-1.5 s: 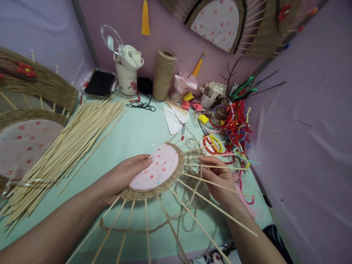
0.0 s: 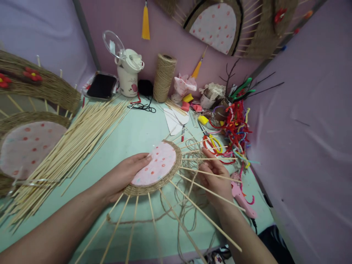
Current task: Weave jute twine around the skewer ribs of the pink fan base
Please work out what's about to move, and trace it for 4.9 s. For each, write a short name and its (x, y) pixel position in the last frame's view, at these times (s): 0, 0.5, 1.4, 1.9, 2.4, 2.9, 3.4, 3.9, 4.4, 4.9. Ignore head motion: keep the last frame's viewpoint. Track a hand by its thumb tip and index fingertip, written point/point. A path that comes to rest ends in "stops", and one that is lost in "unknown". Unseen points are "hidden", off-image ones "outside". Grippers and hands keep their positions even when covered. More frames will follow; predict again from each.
pink fan base with skewer ribs: (157, 167) (159, 166) (150, 162) (149, 164) (146, 157) (146, 156) (144, 165) (145, 158) (148, 162) (149, 160)
pink hot glue gun: (242, 199) (242, 199) (242, 199) (242, 199) (240, 193) (249, 199) (302, 208) (222, 145) (210, 156) (206, 155)
loose jute twine strand: (190, 186) (198, 188) (202, 202) (207, 206) stops
left hand: (157, 157)/(158, 157) (156, 159)/(157, 153) (150, 156)/(158, 161) (152, 157)/(160, 159) (148, 157)/(158, 153) (149, 157)/(158, 152) (152, 157)/(160, 159) (147, 158)/(157, 157) (148, 161)/(160, 161) (150, 160)/(161, 162)
right hand: (199, 165)/(201, 153) (203, 164)/(203, 159) (197, 164)/(194, 158) (244, 181)/(241, 180) (244, 200)/(243, 189) (253, 206)/(247, 199) (283, 215)/(262, 200) (211, 151)/(200, 149) (198, 159)/(195, 157) (194, 158)/(191, 154)

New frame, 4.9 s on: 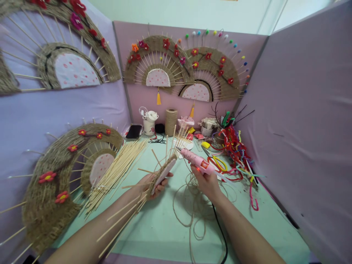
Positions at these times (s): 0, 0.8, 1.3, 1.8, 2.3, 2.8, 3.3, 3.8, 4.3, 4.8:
pink hot glue gun: (199, 163) (198, 163) (197, 163) (198, 163) (201, 161) (231, 183) (241, 201) (253, 209) stops
loose jute twine strand: (194, 197) (194, 197) (194, 197) (194, 197) (194, 197) (194, 197) (194, 197) (198, 195) (201, 193) (201, 193)
right hand: (192, 167)/(191, 166) (193, 167)/(193, 170) (192, 167)/(194, 171) (192, 167)/(193, 170) (194, 164)/(195, 167) (233, 190)/(232, 189) (237, 197)/(236, 187) (184, 161)/(185, 162) (188, 152)/(189, 158) (189, 151)/(190, 158)

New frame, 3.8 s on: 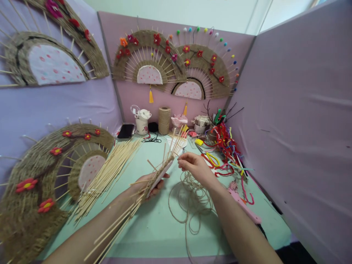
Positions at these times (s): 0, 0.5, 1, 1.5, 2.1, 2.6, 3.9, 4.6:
right hand: (178, 160)/(180, 160) (182, 151)/(183, 157) (183, 150)/(184, 157) (184, 149)/(189, 157) (183, 155)/(186, 151) (192, 161)/(194, 164) (184, 159)/(184, 161) (182, 151)/(182, 151)

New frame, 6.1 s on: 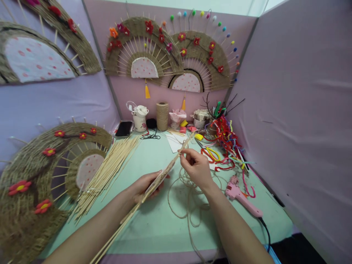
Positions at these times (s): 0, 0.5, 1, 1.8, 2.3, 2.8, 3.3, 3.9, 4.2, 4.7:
loose jute twine strand: (192, 191) (192, 187) (192, 185) (194, 186) (194, 186) (194, 185) (195, 185) stops
left hand: (163, 171)/(168, 177) (165, 172)/(167, 177) (165, 174)/(166, 177) (165, 173)/(167, 177) (165, 173)/(167, 177) (165, 172)/(166, 175) (164, 171)/(165, 176) (166, 171)/(167, 175) (165, 171)/(167, 174) (161, 167)/(163, 170)
right hand: (182, 156)/(178, 153) (188, 165)/(184, 163) (188, 167)/(186, 166) (191, 168)/(189, 167) (191, 168)/(188, 163) (192, 168)/(190, 162) (197, 156)/(197, 150) (189, 161)/(193, 168) (191, 163)/(194, 169) (198, 162)/(198, 162)

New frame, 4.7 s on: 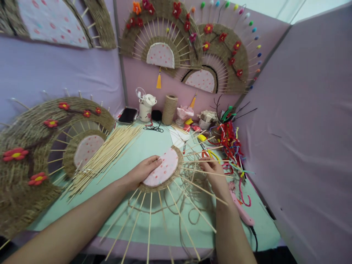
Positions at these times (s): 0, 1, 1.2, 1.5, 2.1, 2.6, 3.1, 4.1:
pink fan base with skewer ribs: (163, 169) (151, 176) (149, 179) (148, 181) (147, 181) (146, 180) (146, 177) (152, 181)
pink hot glue gun: (241, 210) (241, 210) (241, 210) (241, 210) (241, 210) (241, 210) (241, 202) (232, 191)
left hand: (164, 160)/(164, 164) (154, 164)/(158, 164) (154, 167)/(159, 165) (155, 169)/(160, 167) (155, 168)/(159, 167) (155, 166)/(160, 164) (156, 166)/(157, 161) (159, 170)/(164, 169)
right hand: (201, 161)/(200, 161) (212, 156)/(212, 157) (214, 158)/(214, 156) (205, 172)/(196, 167) (206, 176)/(198, 173) (243, 206)/(244, 201) (236, 209)/(239, 195) (235, 200)/(228, 205)

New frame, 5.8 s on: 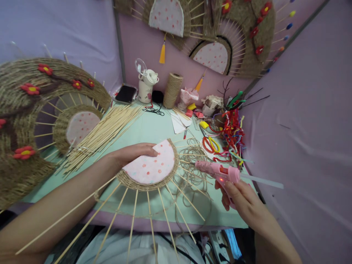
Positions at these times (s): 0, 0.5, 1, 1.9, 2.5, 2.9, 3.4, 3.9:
pink fan base with skewer ribs: (151, 166) (151, 166) (150, 159) (149, 164) (150, 166) (149, 165) (151, 162) (157, 162)
pink hot glue gun: (222, 175) (251, 178) (239, 183) (241, 188) stops
left hand: (159, 157)/(165, 155) (159, 155)/(163, 155) (157, 149)/(158, 150) (157, 153)/(160, 154) (158, 155)/(161, 155) (157, 154)/(161, 153) (158, 151)/(160, 151) (162, 152)/(166, 150)
right hand: (223, 180)/(222, 196) (248, 184)/(231, 185) (237, 184)/(238, 184) (203, 161)/(199, 157) (196, 160)/(194, 162) (194, 161)/(193, 163) (201, 157)/(201, 150) (217, 151)/(215, 150)

